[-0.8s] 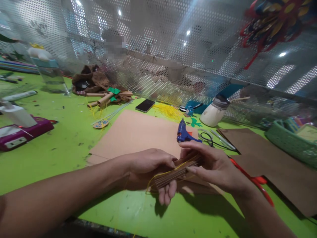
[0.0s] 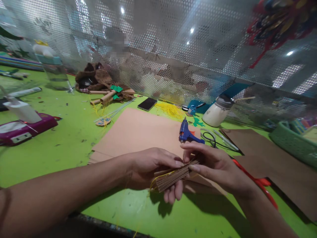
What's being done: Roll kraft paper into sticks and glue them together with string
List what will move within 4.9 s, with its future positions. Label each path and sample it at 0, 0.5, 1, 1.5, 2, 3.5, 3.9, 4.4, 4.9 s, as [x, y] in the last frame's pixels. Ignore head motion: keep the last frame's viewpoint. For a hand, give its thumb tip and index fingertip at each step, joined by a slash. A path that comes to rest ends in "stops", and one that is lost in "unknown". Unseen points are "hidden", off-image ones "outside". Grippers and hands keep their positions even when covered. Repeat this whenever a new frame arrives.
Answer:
kraft paper stick bundle with yellow string: [175, 176] [176, 173] [176, 155] [177, 156] [177, 156] [180, 153] [180, 151] [180, 149] [182, 147]
left hand: [180, 163]/[187, 179] [183, 165]/[188, 176] [185, 154]/[179, 163] [184, 155]/[182, 166] [183, 157]/[182, 165] [184, 160]/[181, 163] [184, 158]/[186, 160] [185, 156]/[186, 156] [182, 154]/[181, 155]
right hand: [193, 168]/[183, 149] [193, 168]/[183, 148] [182, 150]/[182, 136] [189, 144]/[188, 135] [192, 141]/[187, 137] [197, 138]/[194, 132] [197, 137]/[193, 131] [197, 136]/[193, 132] [189, 145]/[194, 127]

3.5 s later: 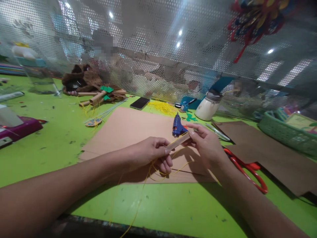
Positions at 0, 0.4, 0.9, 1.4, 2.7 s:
kraft paper stick bundle with yellow string: [172, 146] [172, 145] [172, 142] [174, 140] [177, 137]
left hand: [175, 152]/[173, 156] [176, 150]/[178, 153] [176, 147]/[178, 148] [173, 146]/[173, 148] [173, 147]/[172, 149]
right hand: [188, 130]/[185, 125] [188, 129]/[184, 124] [188, 129]/[184, 125] [180, 136]/[185, 120] [188, 130]/[190, 119]

